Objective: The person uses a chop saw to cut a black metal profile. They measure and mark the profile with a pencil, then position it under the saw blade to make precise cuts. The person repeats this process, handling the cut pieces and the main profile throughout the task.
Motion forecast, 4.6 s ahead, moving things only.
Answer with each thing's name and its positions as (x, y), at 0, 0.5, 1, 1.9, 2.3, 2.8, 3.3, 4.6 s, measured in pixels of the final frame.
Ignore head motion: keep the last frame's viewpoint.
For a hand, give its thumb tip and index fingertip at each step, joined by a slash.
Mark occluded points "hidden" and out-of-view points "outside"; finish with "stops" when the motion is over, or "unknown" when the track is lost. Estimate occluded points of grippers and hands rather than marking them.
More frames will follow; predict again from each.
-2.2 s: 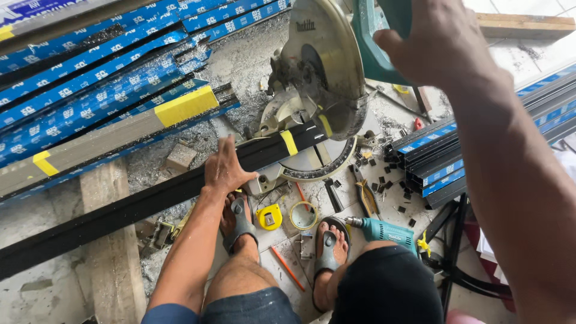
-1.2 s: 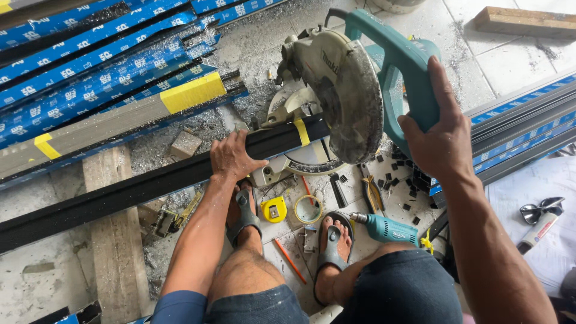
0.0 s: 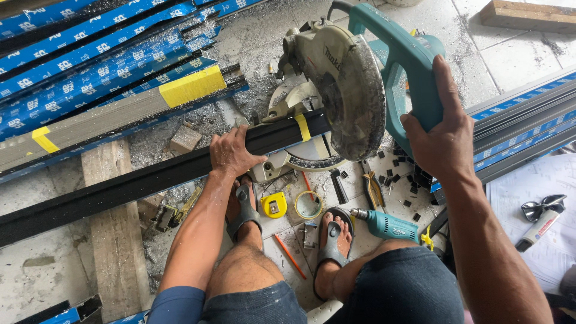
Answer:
right hand: (408, 118)/(442, 59) (407, 119)/(441, 60) (407, 119)/(440, 60) (408, 118)/(442, 59) (408, 120)/(442, 62) (405, 126)/(438, 69) (404, 130)/(437, 77) (404, 132)/(438, 82)

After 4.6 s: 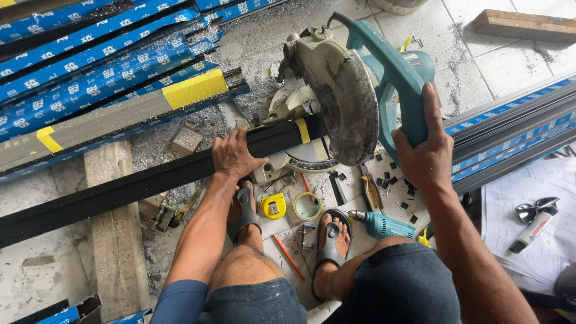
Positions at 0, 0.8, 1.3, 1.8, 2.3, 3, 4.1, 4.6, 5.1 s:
long black metal profile: (165, 178) (163, 185) (135, 211) (144, 213) (147, 203) (148, 196) (166, 188) (173, 190) (164, 194)
chop saw with teal handle: (354, 97) (357, 58) (352, 66) (356, 66) (362, 65) stops
teal electric drill: (390, 227) (390, 227) (390, 227) (390, 227) (390, 227) (390, 227) (390, 227) (391, 238) (419, 243)
small metal bracket with screws: (309, 237) (309, 237) (309, 237) (309, 237) (300, 201) (289, 152) (293, 154) stops
left hand: (270, 160)/(247, 130) (247, 177)/(227, 148) (224, 202)/(211, 166) (278, 187)/(266, 160) (287, 184)/(279, 150) (294, 177)/(277, 135) (291, 176)/(284, 144) stops
right hand: (398, 133)/(429, 84) (412, 37)/(427, 37) (420, 54)/(423, 47) unknown

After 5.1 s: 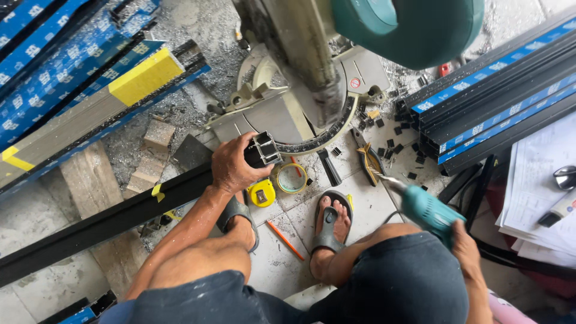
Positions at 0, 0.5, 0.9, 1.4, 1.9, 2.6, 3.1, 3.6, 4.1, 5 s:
teal electric drill: (430, 212) (505, 174) (245, 163) (224, 139) (230, 137) (234, 135) (234, 137) (235, 138) (231, 138) (241, 156)
small metal bracket with screws: (266, 148) (272, 150) (274, 148) (275, 155) (275, 158) hidden hidden hidden hidden hidden
left hand: (270, 165)/(256, 132) (277, 165)/(262, 137) (277, 165)/(260, 136) (278, 167)/(258, 135) (277, 169)/(258, 138) (275, 167)/(258, 145) (276, 167)/(258, 147) (274, 167)/(257, 148) (273, 166)/(254, 144) (275, 170)/(258, 135)
right hand: (456, 217)/(452, 227) (538, 215)/(547, 161) (239, 202)/(264, 174) (215, 173)/(238, 150) (209, 179)/(232, 130) (213, 166)/(242, 128) (214, 167)/(243, 129) (222, 167)/(244, 132) (215, 177)/(245, 137) (222, 197)/(250, 151)

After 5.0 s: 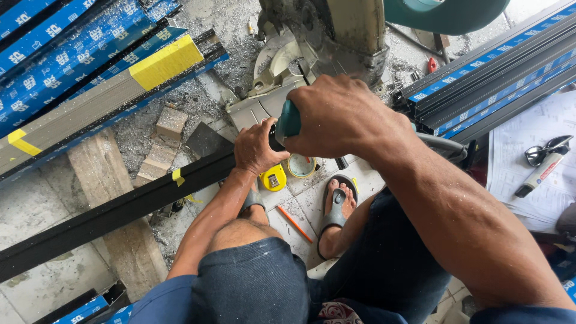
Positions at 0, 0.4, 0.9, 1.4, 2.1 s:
right hand: (280, 152)/(298, 115) (269, 154)/(291, 120) (268, 147)/(295, 120) (272, 147)/(294, 117) (280, 151)/(294, 127)

